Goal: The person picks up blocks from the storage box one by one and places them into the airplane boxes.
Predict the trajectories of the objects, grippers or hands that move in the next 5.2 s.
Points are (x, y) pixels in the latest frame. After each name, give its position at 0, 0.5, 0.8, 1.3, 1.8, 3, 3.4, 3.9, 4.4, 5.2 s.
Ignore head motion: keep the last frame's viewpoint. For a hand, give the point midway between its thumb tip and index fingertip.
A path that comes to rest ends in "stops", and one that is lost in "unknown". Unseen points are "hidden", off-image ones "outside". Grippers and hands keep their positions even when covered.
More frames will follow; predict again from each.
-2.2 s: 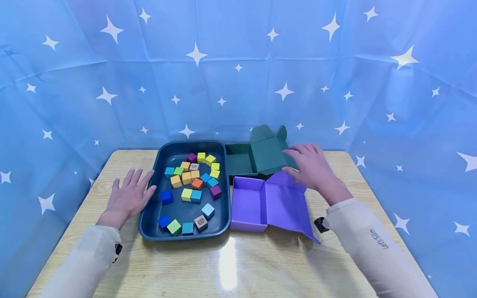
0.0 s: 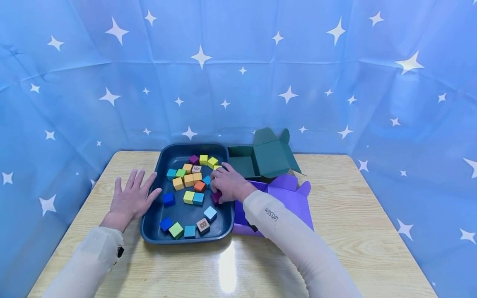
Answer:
dark purple cube block: (216, 197) (216, 198) (219, 182) (244, 162) (239, 158) (232, 156) (232, 157) hidden hidden (233, 158)
right hand: (223, 200) (222, 200) (225, 183) (252, 163) (246, 159) (240, 156) (240, 156) (235, 155) (222, 176) (220, 187)

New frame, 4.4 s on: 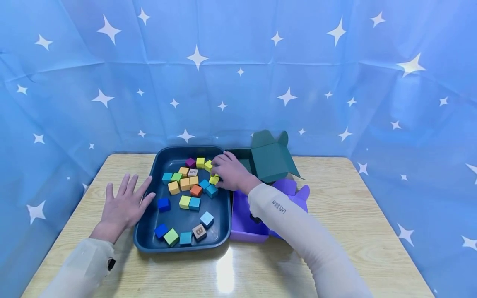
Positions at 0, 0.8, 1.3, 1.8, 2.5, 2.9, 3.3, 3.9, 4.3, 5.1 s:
teal cube block: (212, 191) (212, 191) (212, 193) (210, 192) (230, 167) (245, 160) (241, 156) (238, 160) stops
right hand: (219, 181) (217, 192) (219, 194) (216, 192) (237, 168) (250, 162) (247, 157) (246, 160) (243, 161) (244, 152)

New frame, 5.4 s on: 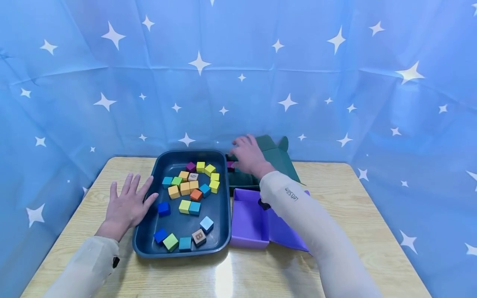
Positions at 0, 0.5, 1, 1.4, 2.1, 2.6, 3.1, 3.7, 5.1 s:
teal cube block: (205, 190) (205, 190) (205, 190) (205, 190) (204, 184) (229, 169) (245, 164) (246, 161) (245, 167)
right hand: (236, 162) (215, 186) (211, 190) (210, 191) (210, 184) (236, 169) (251, 165) (252, 161) (255, 164)

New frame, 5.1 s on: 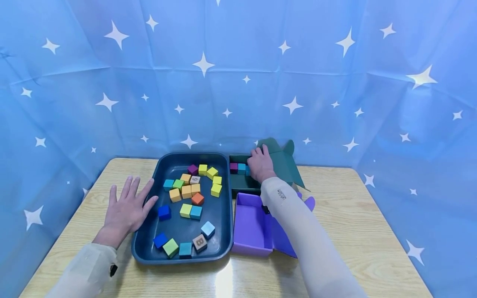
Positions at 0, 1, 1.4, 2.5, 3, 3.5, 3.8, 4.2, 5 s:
yellow cube block: (216, 190) (216, 190) (216, 190) (215, 191) (215, 191) (213, 181) (220, 175) (236, 166) (237, 170)
right hand: (258, 168) (246, 158) (230, 171) (219, 190) (220, 191) (217, 181) (224, 174) (241, 166) (243, 171)

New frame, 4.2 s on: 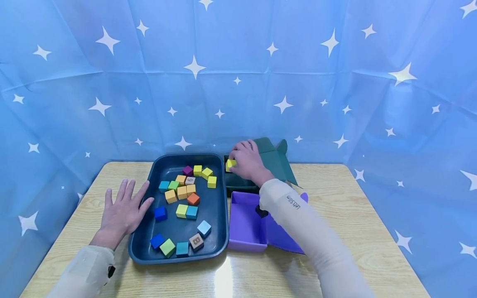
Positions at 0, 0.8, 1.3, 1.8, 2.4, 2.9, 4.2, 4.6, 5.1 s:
yellow cube block: (212, 182) (212, 182) (212, 182) (212, 182) (212, 182) (212, 182) (210, 182) (209, 181) (216, 166)
right hand: (235, 165) (237, 171) (235, 171) (234, 171) (236, 170) (232, 164) (217, 180) (216, 179) (222, 166)

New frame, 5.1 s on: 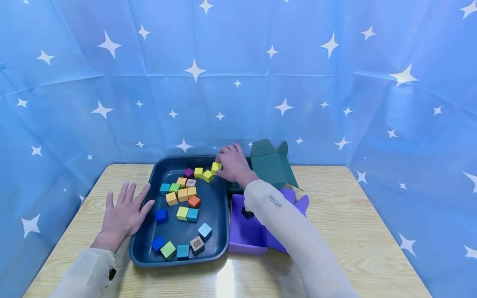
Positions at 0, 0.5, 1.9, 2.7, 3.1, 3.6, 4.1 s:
yellow cube block: (216, 168) (237, 164) (237, 176) stops
right hand: (223, 168) (243, 164) (245, 176) (242, 173) (232, 171) (207, 195) (200, 201)

